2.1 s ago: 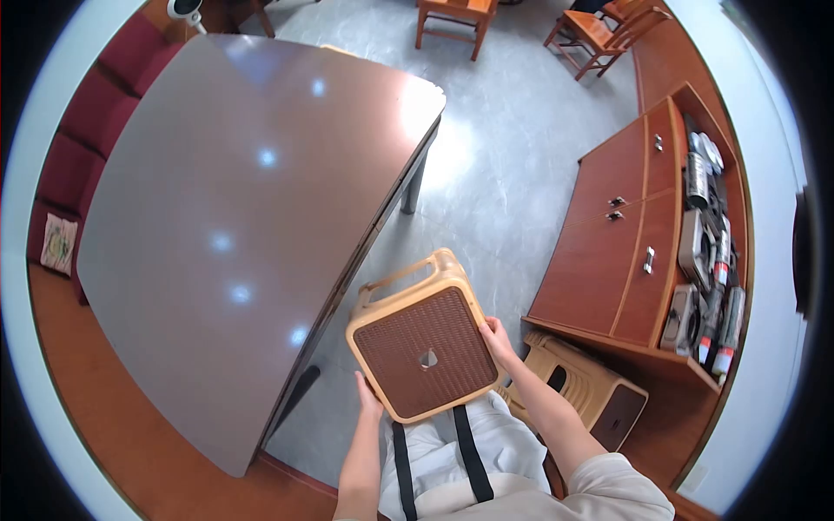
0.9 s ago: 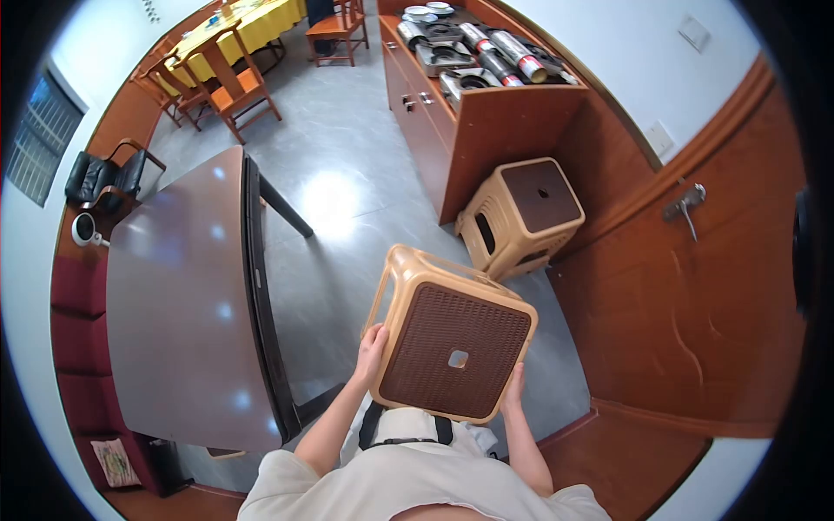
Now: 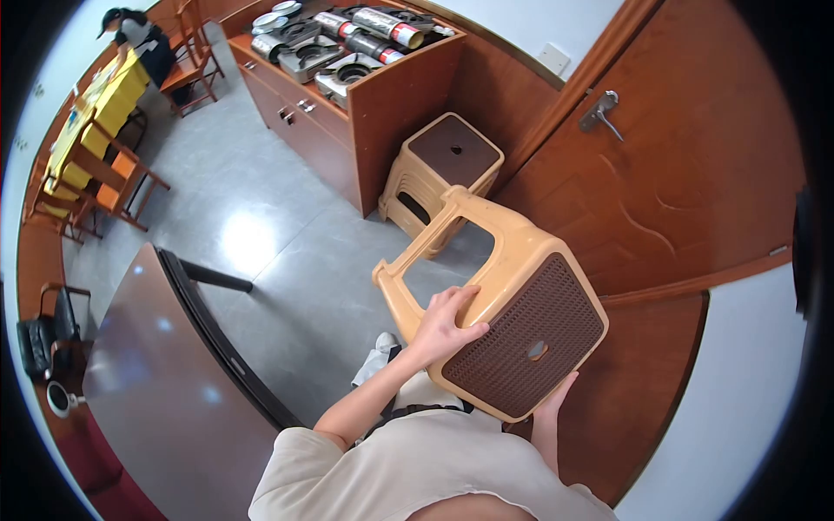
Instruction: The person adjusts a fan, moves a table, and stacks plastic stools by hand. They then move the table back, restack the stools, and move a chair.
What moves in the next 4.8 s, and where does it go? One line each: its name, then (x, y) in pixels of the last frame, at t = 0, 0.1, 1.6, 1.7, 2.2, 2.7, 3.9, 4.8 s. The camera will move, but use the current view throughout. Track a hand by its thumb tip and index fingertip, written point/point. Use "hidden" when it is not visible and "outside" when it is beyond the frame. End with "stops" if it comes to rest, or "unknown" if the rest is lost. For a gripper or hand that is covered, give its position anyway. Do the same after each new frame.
tan plastic stool with brown seat: (495, 306) (498, 305) (490, 153) (483, 148) (455, 160) (446, 168) hidden hidden
left hand: (483, 328)/(475, 289) (485, 328)/(479, 286) (462, 86)/(457, 83) (452, 85)/(448, 83) (433, 106)/(431, 108) (425, 135)/(421, 130) (507, 316)/(505, 313) (495, 484)/(495, 479)
right hand: (579, 375)/(561, 358) (579, 377)/(561, 360) (556, 165)/(541, 167) (546, 155)/(532, 158) (506, 153)/(496, 165) (477, 193)/(474, 200) (389, 402)/(383, 398) (391, 512)/(390, 506)

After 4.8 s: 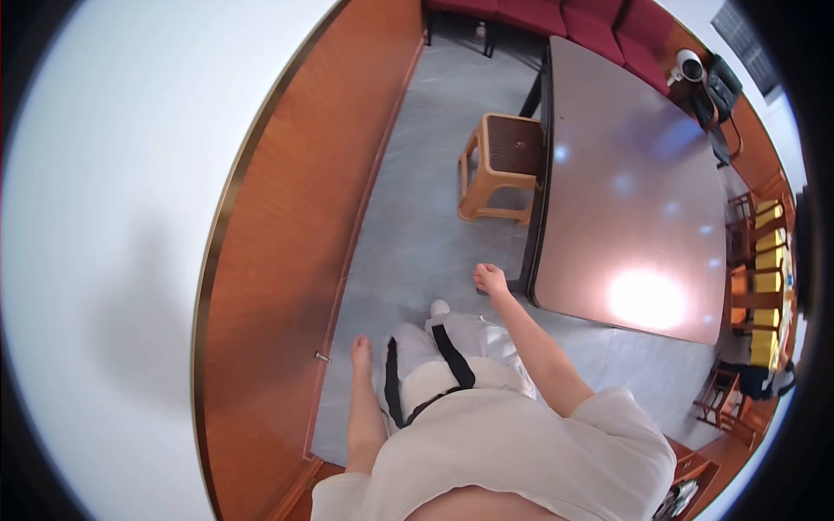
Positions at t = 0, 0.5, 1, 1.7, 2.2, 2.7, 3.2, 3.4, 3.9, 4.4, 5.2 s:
tan plastic stool with brown seat: (502, 164) (502, 164) (502, 164) (482, 155) (461, 159) (452, 167) (410, 213) (396, 240) (422, 408) outside outside
left hand: (366, 339)/(362, 336) (366, 228)/(365, 231) (461, 150)/(461, 159) (448, 129)/(453, 139) (426, 131)/(433, 140) (414, 133)/(420, 144) (345, 170)/(360, 176) (328, 200)/(344, 207) (393, 374)/(403, 379) outside outside
right hand: (478, 267)/(477, 268) (507, 200)/(505, 206) (508, 157)/(506, 160) (525, 147)/(533, 150) (510, 138)/(500, 148) (510, 159)/(502, 167) (480, 219)/(463, 222) (467, 272)/(452, 268) (446, 476)/(440, 461) outside outside

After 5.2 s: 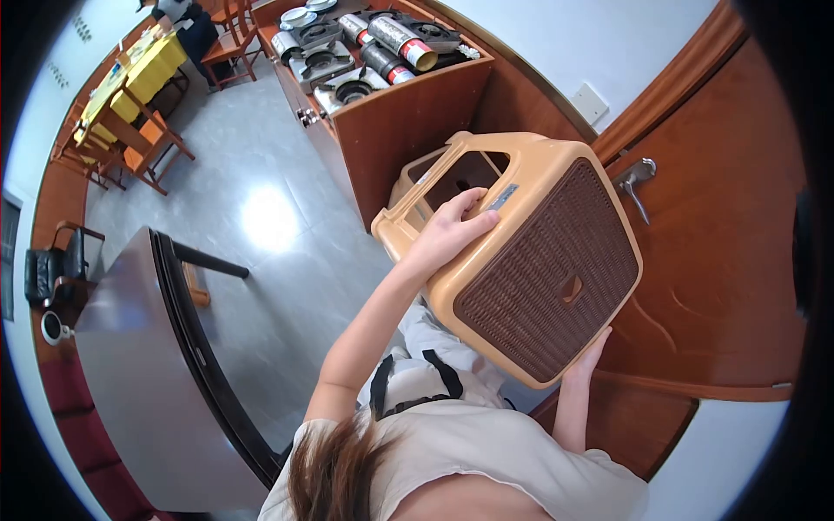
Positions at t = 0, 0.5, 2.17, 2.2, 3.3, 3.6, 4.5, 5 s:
tan plastic stool with brown seat: (515, 254) (506, 188) (451, 199) stops
left hand: (494, 217)/(484, 197) (467, 100)/(467, 110) unknown
right hand: (611, 330)/(593, 310) (583, 240)/(564, 231) unknown

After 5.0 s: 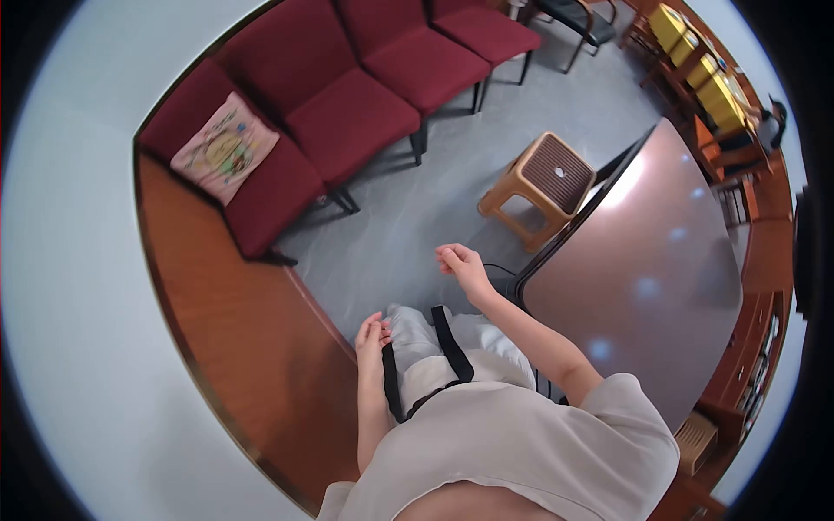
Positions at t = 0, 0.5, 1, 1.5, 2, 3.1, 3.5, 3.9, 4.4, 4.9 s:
tan plastic stool with brown seat: (540, 189) (540, 189) (540, 189) (546, 182) (530, 172) (398, 230) (355, 325) (410, 395) (487, 477) (546, 517)
left hand: (378, 323)/(382, 316) (393, 163)/(398, 166) (493, 140)/(491, 145) (531, 143)/(529, 156) (511, 127)/(516, 143) (438, 176)/(431, 188) (414, 282)/(410, 285) (478, 358)/(469, 361) (551, 449)/(541, 449) (596, 493)/(587, 490)
right hand: (447, 251)/(440, 254) (525, 191)/(518, 191) (578, 186)/(574, 188) (588, 202)/(578, 210) (571, 192)/(558, 196) (359, 291)/(366, 279) (297, 366)/(309, 356) (349, 435)/(360, 426) (431, 511)/(441, 504) outside

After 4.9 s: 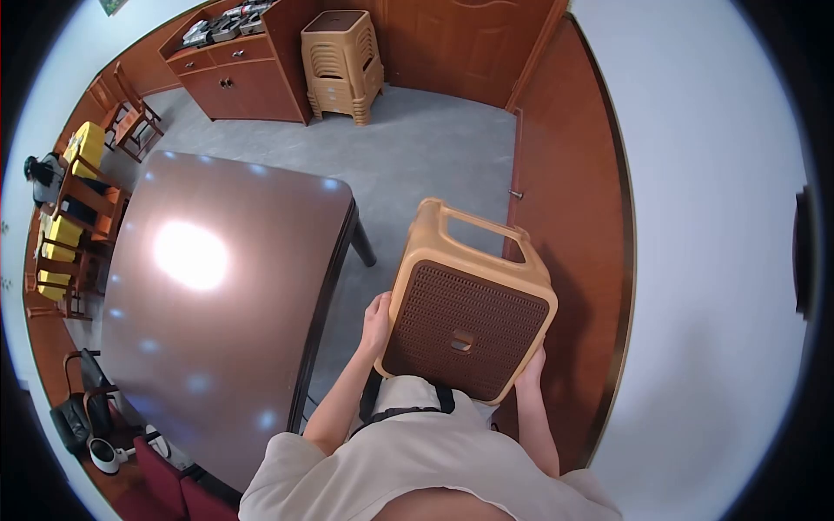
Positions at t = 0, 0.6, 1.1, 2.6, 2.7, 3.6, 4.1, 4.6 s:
tan plastic stool with brown seat: (468, 309) (450, 135) (394, 41) (338, 14) (336, 11) (338, 36) stops
left hand: (386, 296)/(395, 295) (380, 121)/(386, 126) (351, 31)/(348, 33) outside outside (313, 39)/(310, 45) (273, 82)/(272, 87) (201, 85)/(200, 90)
right hand: (543, 335)/(529, 326) (516, 152)/(505, 149) (456, 42)/(446, 43) outside outside (343, 28)/(343, 32) (282, 57)/(283, 60) (218, 77)/(218, 79)

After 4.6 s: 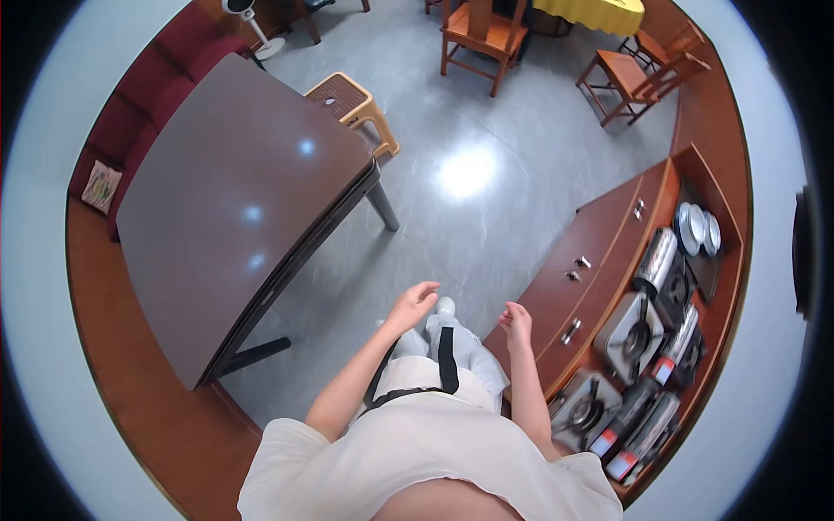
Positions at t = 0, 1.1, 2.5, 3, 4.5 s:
tan plastic stool with brown seat: (352, 112) (352, 112) (342, 112) (363, 81) (503, 193)
left hand: (432, 298)/(434, 288) (366, 88)/(364, 92) (311, 131)/(320, 140) (332, 93)/(341, 100) (571, 212)/(561, 215)
right hand: (512, 305)/(507, 305) (436, 67)/(435, 71) (364, 81)/(363, 92) (386, 51)/(384, 62) (436, 149)/(446, 165)

